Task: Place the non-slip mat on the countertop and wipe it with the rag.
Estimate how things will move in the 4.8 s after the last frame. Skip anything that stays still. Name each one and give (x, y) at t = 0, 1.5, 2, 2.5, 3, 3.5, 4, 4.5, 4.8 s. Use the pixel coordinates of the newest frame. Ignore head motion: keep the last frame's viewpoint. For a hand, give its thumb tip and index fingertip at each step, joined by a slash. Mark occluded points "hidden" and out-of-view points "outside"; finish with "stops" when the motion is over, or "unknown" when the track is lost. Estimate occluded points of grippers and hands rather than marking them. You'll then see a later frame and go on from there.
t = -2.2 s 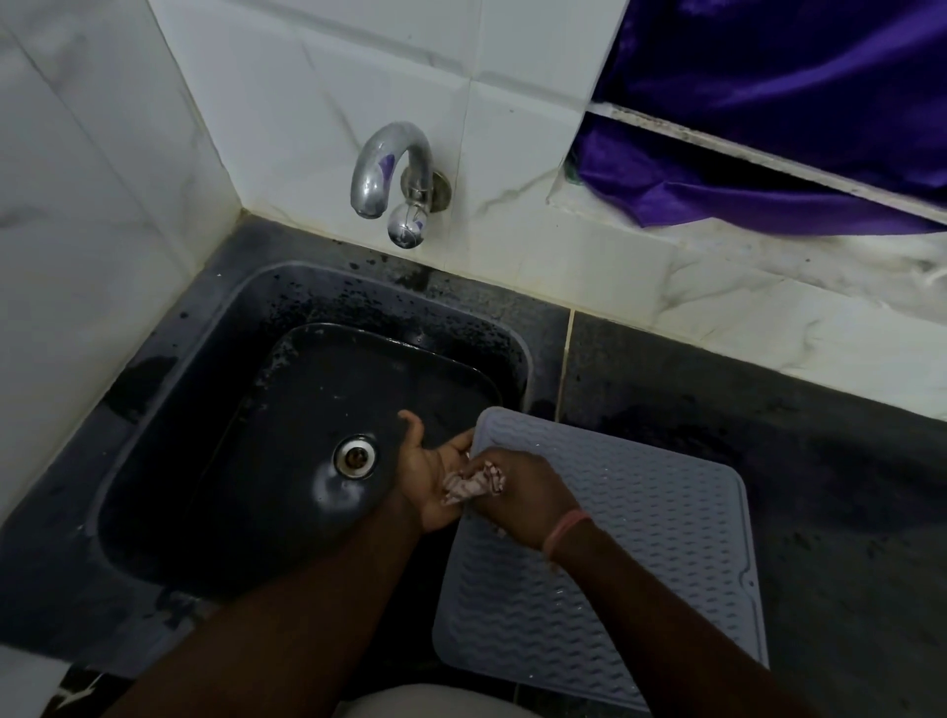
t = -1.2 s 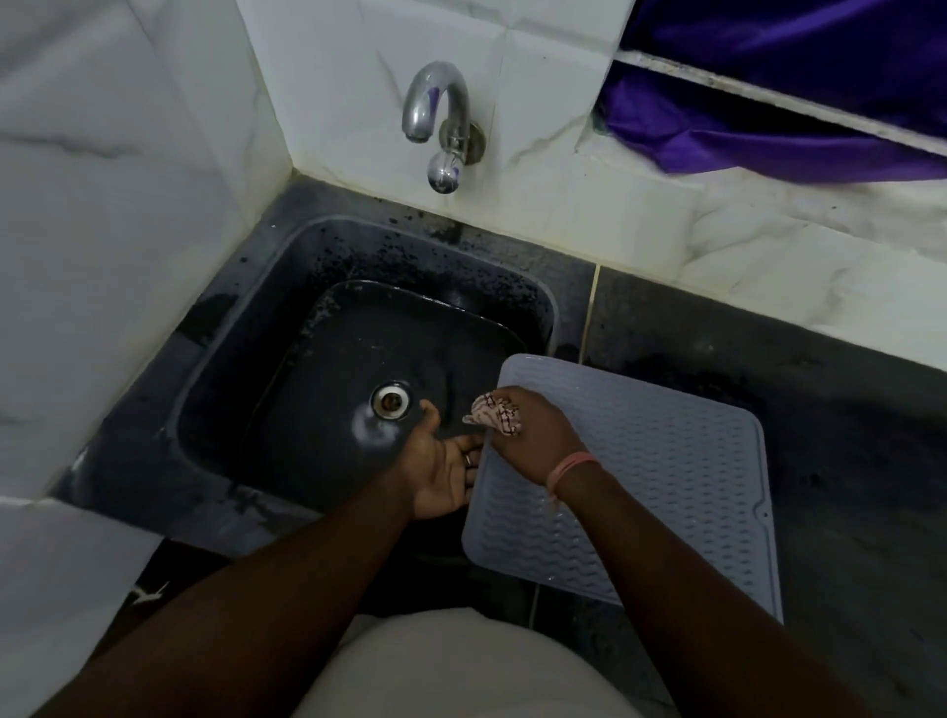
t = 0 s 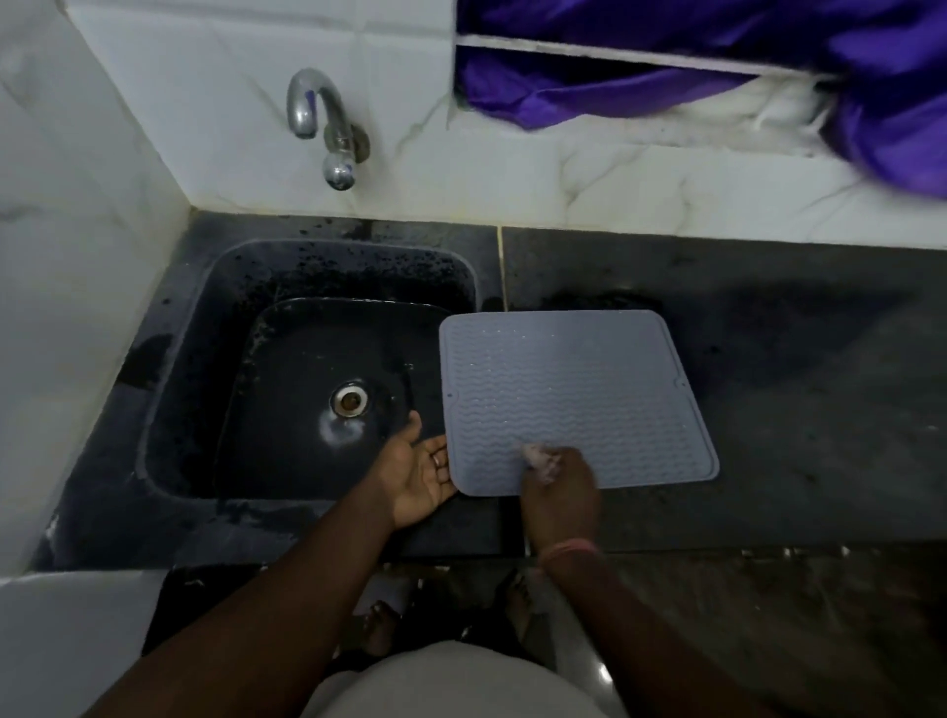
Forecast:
pink checkered rag: (540, 462) (643, 458) (726, 363) (651, 356) (685, 426) (683, 451) (677, 306) (650, 335) (576, 276)
left hand: (421, 409)/(471, 439) (497, 412)/(466, 408) (550, 405)/(461, 364) (613, 430)/(587, 352) (609, 433)/(583, 347) (609, 434)/(585, 348) (597, 375)/(581, 323) (582, 386)/(565, 317) (558, 359)/(525, 311)
right hand: (524, 474)/(537, 467) (628, 453)/(639, 457) (724, 359)/(734, 359) (674, 369)/(668, 359) (685, 429)/(691, 424) (683, 453)/(684, 449) (679, 321)/(684, 316) (663, 326)/(666, 320) (598, 287)/(590, 271)

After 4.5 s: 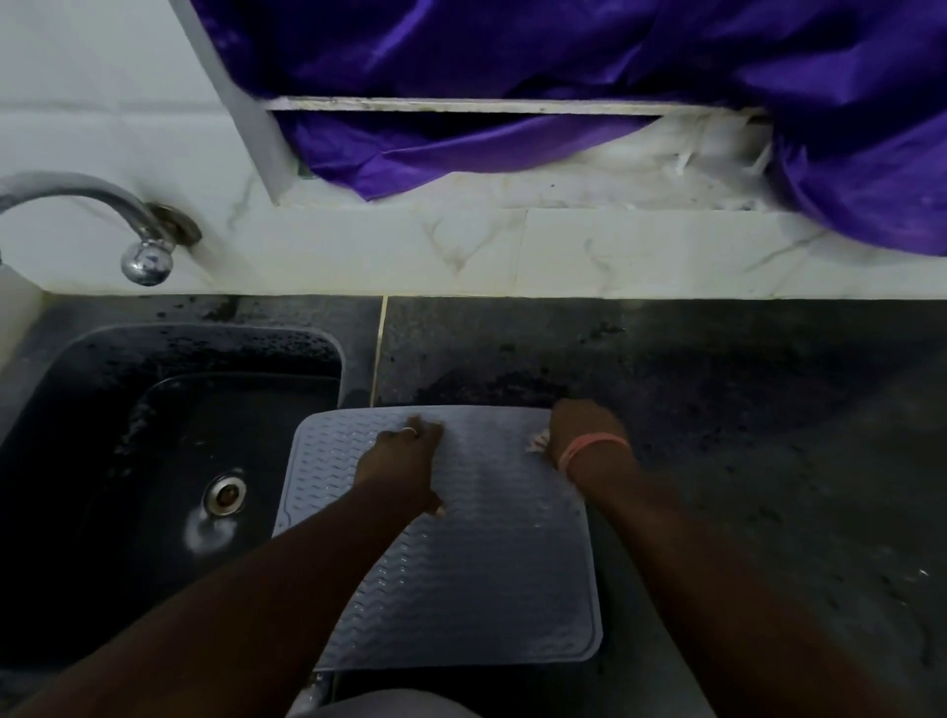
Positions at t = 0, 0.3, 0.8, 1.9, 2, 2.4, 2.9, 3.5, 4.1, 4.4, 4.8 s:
grey silicone non-slip mat: (440, 526) (438, 526) (437, 528) (441, 533) (444, 538) (440, 530) (441, 524) (434, 524) (436, 521) (451, 491) (451, 491)
pink checkered rag: (540, 443) (437, 376) (406, 432) (311, 429) (317, 442) (393, 431) (563, 420) (548, 503) (496, 642) (337, 579) (205, 553)
left hand: (442, 514)/(437, 418) (417, 478)/(386, 413) (409, 483)/(356, 416) (397, 475)/(319, 442) (404, 478)/(329, 448) (408, 476)/(312, 432) (409, 477)/(311, 433) (409, 507)/(371, 450) (317, 552)/(321, 508) (271, 519)/(312, 566) (179, 522)/(238, 513)
right hand: (553, 433)/(563, 422) (462, 391)/(457, 368) (420, 415)/(415, 408) (326, 424)/(317, 421) (335, 436)/(323, 432) (404, 428)/(398, 425) (572, 421)/(568, 414) (576, 534)/(564, 499) (500, 673)/(509, 664) (304, 624)/(334, 544) (186, 612)/(218, 497)

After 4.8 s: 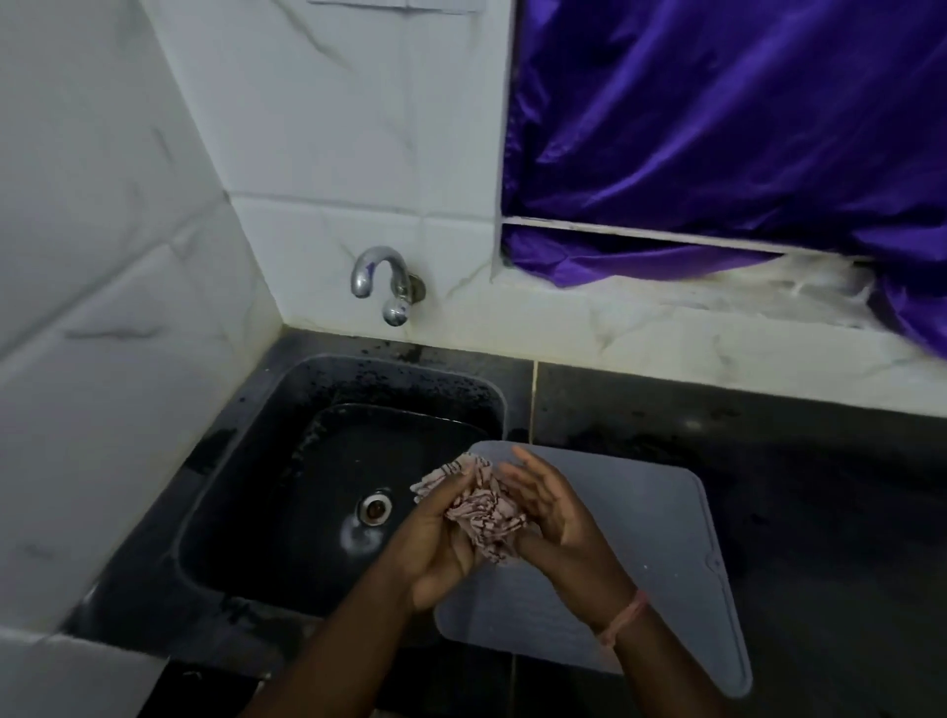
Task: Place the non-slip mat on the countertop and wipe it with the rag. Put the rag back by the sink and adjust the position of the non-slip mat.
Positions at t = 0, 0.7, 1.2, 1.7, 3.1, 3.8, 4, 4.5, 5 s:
grey silicone non-slip mat: (592, 555) (592, 555) (592, 555) (592, 555) (592, 555) (571, 553) (573, 556) (629, 516) (670, 475)
pink checkered rag: (476, 506) (340, 467) (277, 427) (296, 408) (302, 346) stops
left hand: (475, 475)/(503, 481) (311, 443)/(316, 430) (235, 410)/(278, 396) (279, 377)/(299, 391) (374, 378)/(385, 367) (471, 510)/(466, 511) (489, 489)/(479, 503) (542, 431)/(540, 446) (587, 396)/(577, 414)
right hand: (499, 529)/(513, 459) (305, 455)/(322, 420) (317, 378)/(322, 409) (289, 386)/(291, 387) (390, 380)/(384, 386) (701, 559)/(729, 566) (714, 544)/(721, 556) (777, 483)/(767, 492) (813, 441)/(800, 446)

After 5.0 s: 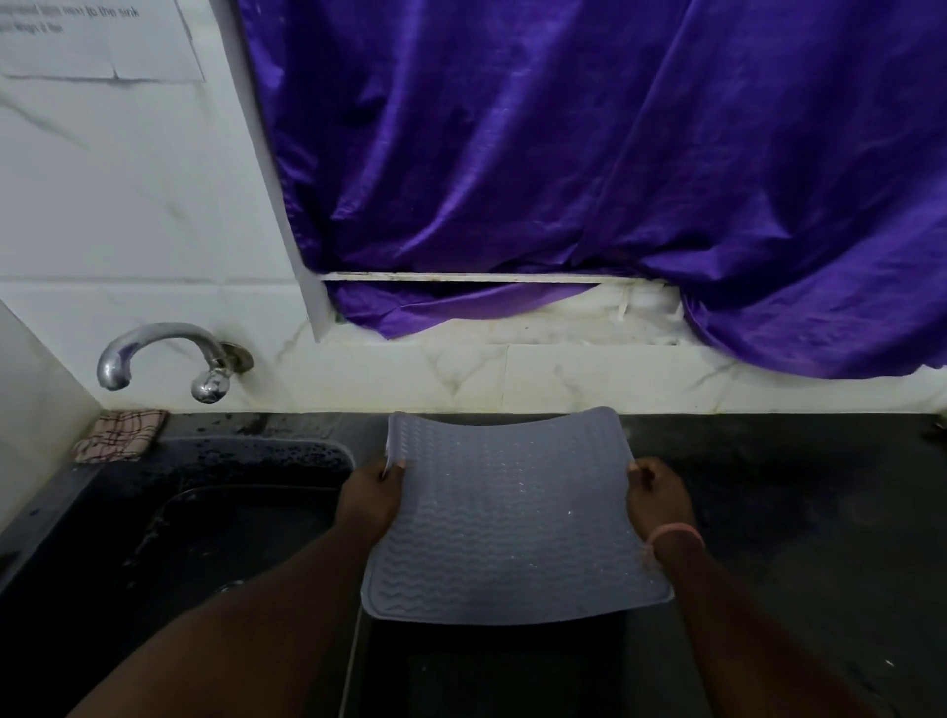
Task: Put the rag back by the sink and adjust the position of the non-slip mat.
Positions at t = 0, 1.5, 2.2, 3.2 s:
grey silicone non-slip mat: (513, 521) (531, 499) (527, 504) (523, 496)
left hand: (405, 455)/(405, 474) (431, 447)/(436, 461) (433, 428)/(430, 440) (440, 489)/(434, 470)
right hand: (632, 466)/(625, 472) (639, 456)/(632, 459) (604, 420)/(608, 432) (564, 484)/(587, 467)

